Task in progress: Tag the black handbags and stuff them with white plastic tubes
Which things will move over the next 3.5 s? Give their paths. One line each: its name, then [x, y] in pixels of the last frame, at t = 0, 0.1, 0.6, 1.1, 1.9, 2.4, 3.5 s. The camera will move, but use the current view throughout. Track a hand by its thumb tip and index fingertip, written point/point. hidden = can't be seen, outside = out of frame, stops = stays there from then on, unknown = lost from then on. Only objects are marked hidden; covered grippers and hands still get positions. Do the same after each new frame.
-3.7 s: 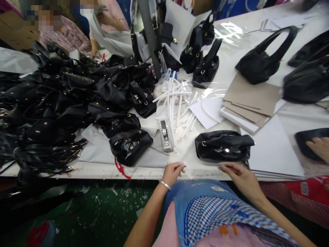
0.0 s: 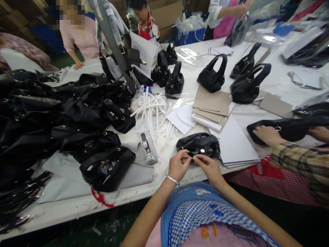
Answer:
white paper hang tag: hidden hidden hidden [187, 158] [177, 156] [195, 168] [200, 150]
left hand: [191, 159]/[190, 153] [191, 159]/[191, 153] [191, 161]/[193, 154] [194, 163]/[188, 152] [186, 156]/[179, 151] [189, 158]/[186, 157] [196, 146]/[199, 145]
right hand: [195, 159]/[193, 157] [195, 159]/[193, 158] [195, 160]/[193, 159] [196, 159]/[193, 159] [182, 166]/[181, 160] [199, 164]/[197, 166] [205, 150]/[204, 147]

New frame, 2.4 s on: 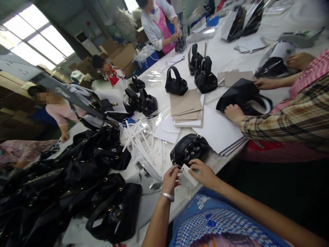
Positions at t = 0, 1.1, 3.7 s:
black handbag with gold rings: [190, 151] [189, 152] [184, 159]
white paper hang tag: [189, 174] [189, 154] [188, 159]
left hand: [179, 168]/[179, 167] [179, 154]/[183, 151] [176, 152]/[174, 147]
right hand: [190, 169]/[190, 172] [192, 151]/[191, 149] [195, 160]/[191, 161]

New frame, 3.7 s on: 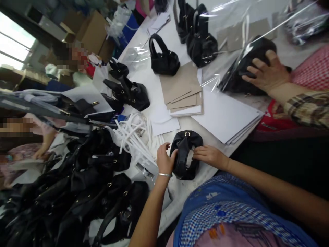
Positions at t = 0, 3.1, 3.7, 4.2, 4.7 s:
black handbag with gold rings: [186, 155] [191, 150] [185, 151] [181, 152] [185, 150]
left hand: [176, 151]/[172, 145] [175, 142]/[173, 135] [178, 169]/[180, 161] [149, 159]/[150, 156] [143, 145]/[143, 145]
right hand: [198, 158]/[193, 159] [193, 135]/[190, 129] [178, 144]/[176, 140] [179, 148]/[176, 144] [190, 152]/[188, 145]

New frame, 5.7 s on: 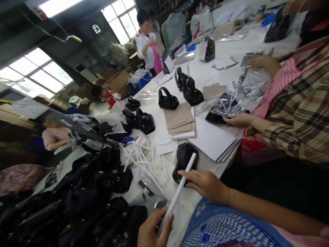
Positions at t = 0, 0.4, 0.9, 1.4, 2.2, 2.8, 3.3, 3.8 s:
white plastic tube: [177, 193] [191, 180] [184, 177] [182, 167] [186, 165] hidden hidden hidden
left hand: [172, 217]/[172, 211] [193, 204]/[187, 189] [187, 189]/[181, 180] [185, 174]/[183, 175] [188, 171]/[181, 162] [185, 166]/[181, 161] [183, 173]/[180, 164] [183, 160]/[181, 152]
right hand: [188, 185]/[180, 173] [195, 168]/[187, 165] [187, 159]/[182, 156] [185, 166]/[183, 171] [182, 158]/[180, 158] [186, 163]/[181, 163] [188, 162]/[186, 165] unknown

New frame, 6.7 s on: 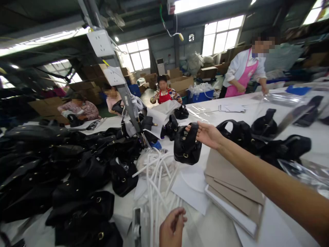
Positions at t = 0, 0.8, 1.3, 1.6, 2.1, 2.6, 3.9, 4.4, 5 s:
black handbag with gold rings: [187, 146] outside outside outside outside outside outside outside outside
left hand: [183, 216]/[184, 212] outside outside outside outside outside outside outside outside
right hand: [197, 124]/[193, 125] outside outside outside outside outside outside outside outside

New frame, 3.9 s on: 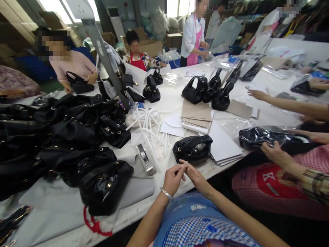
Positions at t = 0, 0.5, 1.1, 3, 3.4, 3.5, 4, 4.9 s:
thin white tag string: [184, 167] [183, 161] [183, 149] hidden [191, 154] [190, 153] stops
left hand: [185, 167]/[188, 168] [179, 154]/[180, 154] [179, 151]/[180, 149] unknown
right hand: [188, 167]/[182, 160] [191, 163]/[189, 165] [188, 150]/[187, 152] unknown

